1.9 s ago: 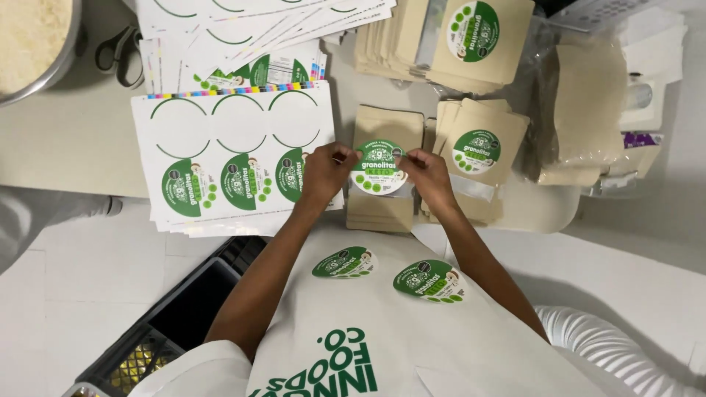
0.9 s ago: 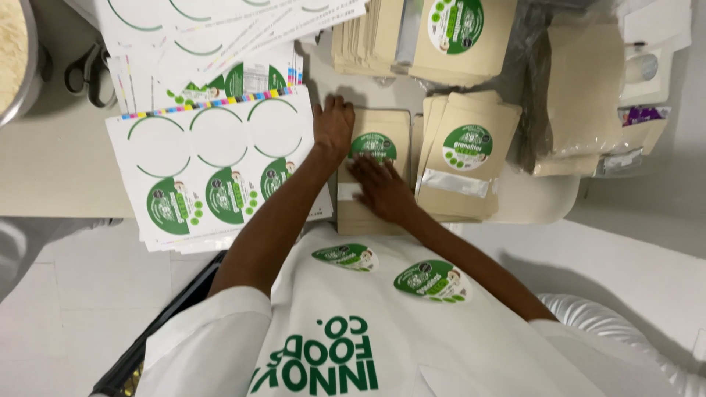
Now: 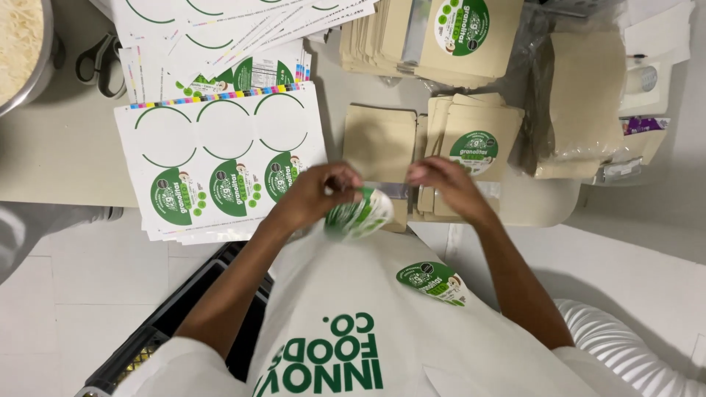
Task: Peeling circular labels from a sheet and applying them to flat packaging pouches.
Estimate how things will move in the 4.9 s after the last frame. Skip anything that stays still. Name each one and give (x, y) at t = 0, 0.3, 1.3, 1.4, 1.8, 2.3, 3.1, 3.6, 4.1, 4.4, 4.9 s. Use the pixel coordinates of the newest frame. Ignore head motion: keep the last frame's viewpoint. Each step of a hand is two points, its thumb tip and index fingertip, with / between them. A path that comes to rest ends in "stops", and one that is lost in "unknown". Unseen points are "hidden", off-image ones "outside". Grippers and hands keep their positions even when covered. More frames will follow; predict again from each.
round green granolitas label: (359, 213) (378, 174) (374, 154) (377, 153) (405, 134) (476, 142) (476, 142) (476, 142) (476, 142) hidden hidden
round green granolitas label: (432, 283) (432, 283) (432, 283) (432, 283) (432, 283) (415, 209) (380, 159) (378, 157) (428, 144) (471, 153) (471, 153)
round green granolitas label: (287, 176) (287, 176) (287, 176) (287, 176) (287, 176) (287, 176) (287, 176) (287, 176) (287, 176) (287, 176) (312, 172)
kraft paper pouch: (377, 162) (377, 162) (377, 162) (377, 162) (405, 145) (480, 149) (480, 149) (480, 149) (480, 149) hidden hidden
kraft paper pouch: hidden hidden hidden hidden hidden (380, 163) (380, 163) (380, 163) (429, 153) (472, 162) (472, 162)
white label sheet: (221, 161) (221, 161) (221, 161) (221, 161) (221, 161) (221, 161) (221, 161) (221, 161) (221, 161) (221, 161) (253, 164)
left hand: (358, 198)/(358, 186) (381, 168)/(365, 126) (349, 131)/(352, 112) (346, 131)/(351, 112) (358, 102)/(340, 89) (406, 199)/(408, 188) (364, 150)/(358, 152) (351, 134)/(356, 113) (336, 177)/(329, 137) (316, 213)/(316, 190) (323, 203)/(321, 192)
right hand: (421, 172)/(416, 167) (394, 169)/(394, 165) (369, 163)/(370, 138) (358, 192)/(358, 162) (433, 161)/(436, 159) (460, 158)/(449, 158) (401, 150)/(402, 152) (360, 198)/(361, 170) (465, 159)/(470, 155) (486, 156)/(499, 150) (323, 200)/(317, 189)

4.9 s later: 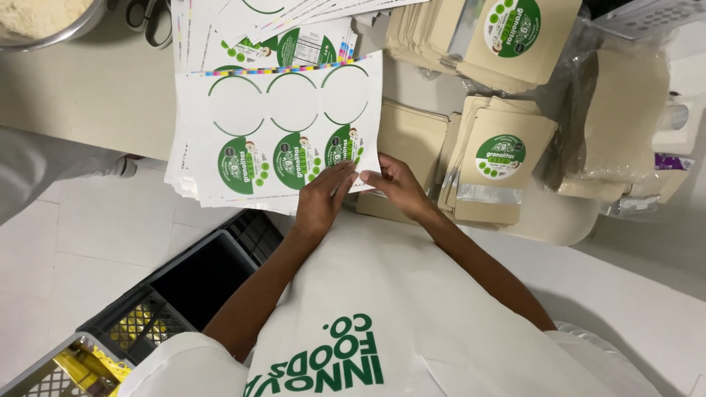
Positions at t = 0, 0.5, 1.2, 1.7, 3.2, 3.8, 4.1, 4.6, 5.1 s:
round green granolitas label: (243, 165) (272, 169) (309, 173) (305, 180) (434, 135) (413, 155) (409, 153) (413, 147) (406, 152)
round green granolitas label: (297, 161) (317, 159) (351, 143) (349, 263) (355, 238) stops
round green granolitas label: (345, 149) (302, 120) (438, 275) stops
white label sheet: (289, 131) (309, 116) (356, 112) (339, 114) outside stops
left hand: (357, 177)/(356, 166) (278, 122)/(281, 120) (353, 164)/(354, 157) (334, 305)/(354, 272) (405, 173)/(394, 118) (401, 142)/(394, 143) (395, 145)/(393, 138) (396, 119)/(405, 104) (387, 119)/(397, 110)
right hand: (357, 174)/(352, 162) (405, 161)/(403, 150) (371, 165)/(368, 164) (353, 175)/(352, 165) (448, 126)/(452, 131) (435, 150)/(436, 158) (431, 143)/(433, 152) (384, 182)/(390, 154) (403, 203)/(404, 172)

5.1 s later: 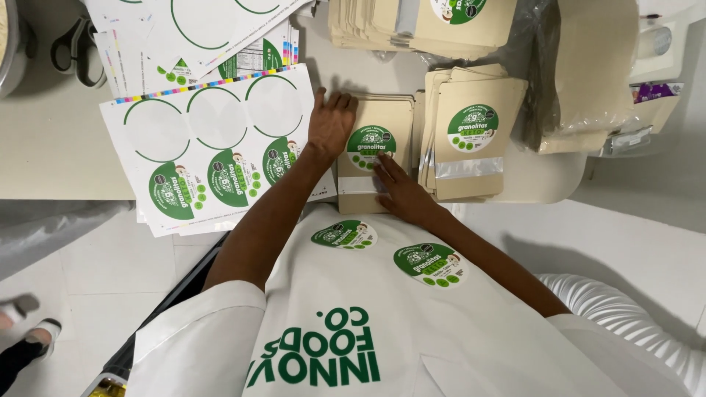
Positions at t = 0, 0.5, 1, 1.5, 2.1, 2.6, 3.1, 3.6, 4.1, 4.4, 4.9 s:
round green granolitas label: (371, 148) (418, 130) (465, 132) (465, 132) (465, 132) (465, 132) hidden hidden hidden hidden hidden
round green granolitas label: (344, 235) (344, 235) (346, 231) (379, 152) (374, 144) (378, 144) (477, 137) stops
round green granolitas label: (429, 265) (429, 265) (429, 265) (429, 265) (429, 265) (429, 265) (432, 265) (396, 172) (380, 140) stops
kraft paper pouch: (375, 156) (419, 140) (467, 139) (467, 139) (467, 139) (467, 139) hidden hidden hidden hidden hidden
kraft paper pouch: hidden (372, 150) (372, 150) (372, 150) (372, 150) (383, 153) (476, 142) stops
left hand: (345, 116)/(353, 105) (342, 150)/(333, 141) (341, 214)/(344, 208) (353, 139)/(350, 145) (350, 133)/(348, 119) (362, 112)/(361, 100) (443, 256)/(438, 247) (397, 158)/(382, 112) (360, 131)/(356, 134) (353, 140)/(352, 138) (358, 114)/(358, 103)
right hand: (379, 198)/(373, 166) (455, 141)/(460, 133) (344, 226)/(350, 216) (396, 141)/(396, 147) (392, 132)/(403, 137) (398, 161)/(413, 133) (503, 158)/(513, 149) (413, 156)/(416, 154) (401, 130)/(405, 131) (400, 125)/(407, 131) (384, 176)/(396, 135)

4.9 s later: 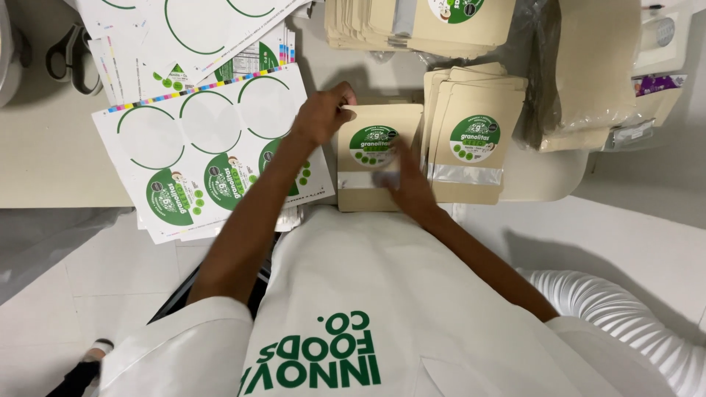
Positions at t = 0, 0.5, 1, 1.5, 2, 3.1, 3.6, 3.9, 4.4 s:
round green granolitas label: (374, 147) (476, 122) (473, 128) stops
round green granolitas label: (174, 196) (174, 196) (209, 211) (226, 226) (264, 221) (275, 207) (262, 203) (268, 203) (277, 200)
round green granolitas label: (229, 181) (229, 181) (262, 192) (283, 188) (296, 168) (325, 154) (315, 153) (265, 150) (337, 245)
round green granolitas label: (284, 167) (284, 167) (307, 174) (329, 157) (347, 139) (447, 272) stops
kraft paper pouch: (377, 158) (475, 130) (472, 136) stops
white label sheet: (212, 151) (212, 151) (249, 164) (259, 150) (296, 151) (305, 132) (301, 133) (306, 107) (294, 119)
left hand: (351, 116)/(351, 105) (315, 208)/(312, 165) (327, 208)/(318, 194) (227, 185)/(231, 174) (325, 177)/(321, 172) (340, 201)/(326, 170) (304, 193)/(307, 181) (198, 194)/(201, 183) (302, 216)/(284, 197)
right hand: (379, 178)/(391, 136) (505, 142)/(535, 126) (323, 200)/(319, 190) (357, 179)/(352, 170) (344, 178)/(358, 154) (369, 151)/(365, 153) (333, 191)/(328, 169) (357, 169)/(356, 142) (308, 191)/(306, 170)

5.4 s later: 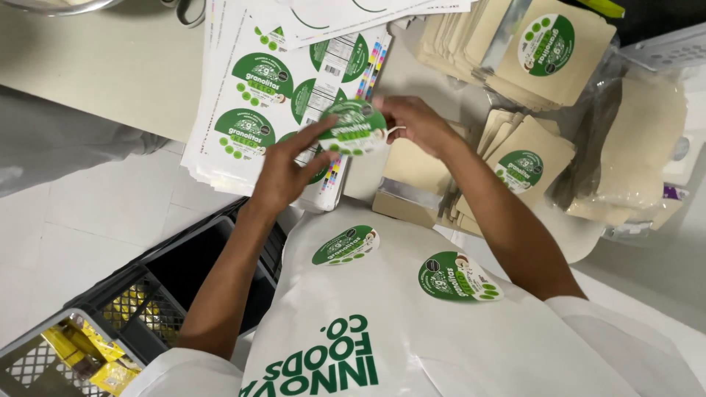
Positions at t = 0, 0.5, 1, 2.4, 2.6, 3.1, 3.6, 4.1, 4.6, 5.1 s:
round green granolitas label: (353, 128) (423, 172) (421, 159) (532, 168) (532, 168) (532, 168) (532, 168) (532, 168) hidden hidden
round green granolitas label: (345, 245) (345, 245) (345, 245) (401, 192) (417, 172) (426, 159) (422, 158) (436, 147) (523, 172) (523, 172)
round green granolitas label: (459, 277) (459, 277) (459, 277) (459, 277) (459, 277) (459, 277) (459, 277) (459, 277) (495, 273) (434, 170)
kraft paper pouch: hidden hidden hidden (437, 160) (437, 160) (437, 160) (437, 160) (470, 135) (602, 144) (602, 144)
left hand: (337, 159)/(336, 120) (409, 149)/(404, 157) (407, 146)/(402, 143) (415, 167)/(418, 161) (434, 155)/(439, 125) (419, 148)/(411, 151) (407, 124)/(416, 98) (423, 110)/(419, 93) (515, 241)/(519, 234) (445, 158)/(418, 148)
right hand: (376, 99)/(369, 112) (453, 159)/(451, 165) (452, 147)/(455, 154) (478, 162)/(465, 158) (449, 168)/(450, 165) (455, 161)/(456, 162) (437, 156)/(446, 131) (457, 168)/(468, 161) (533, 205)/(553, 202) (466, 164)/(470, 163)

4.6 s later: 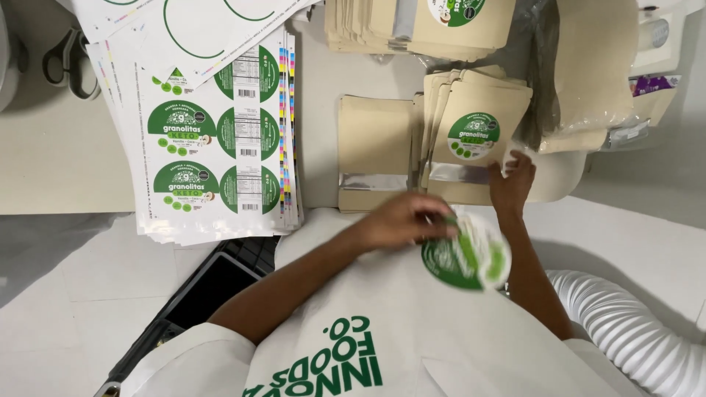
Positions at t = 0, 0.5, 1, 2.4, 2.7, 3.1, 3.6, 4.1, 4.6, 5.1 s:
round green granolitas label: (466, 251) (385, 159) (376, 147) (371, 143) (456, 113) (468, 125) stops
kraft paper pouch: (375, 152) (375, 152) (375, 152) (372, 146) (459, 123) (468, 135) stops
white label sheet: (214, 132) (214, 132) (214, 132) (214, 132) (214, 132) (214, 134) (240, 145) (249, 138) (236, 149) (239, 155)
left hand: (452, 235)/(458, 223) (377, 156)/(353, 149) (356, 134)/(351, 139) (331, 120)/(323, 107) (281, 163)/(244, 133) (280, 218)/(247, 183) (308, 223)/(301, 224) (204, 230)/(183, 248) (223, 242)/(226, 250) (231, 239)/(233, 233)
right hand: (493, 164)/(513, 154) (402, 153)/(407, 151) (399, 150)/(400, 155) (392, 154)/(407, 160) (481, 138)/(487, 139) (469, 139)/(481, 130) (299, 196)/(301, 197) (318, 181)/(313, 176) (231, 241)/(222, 242) (224, 239)/(218, 239)

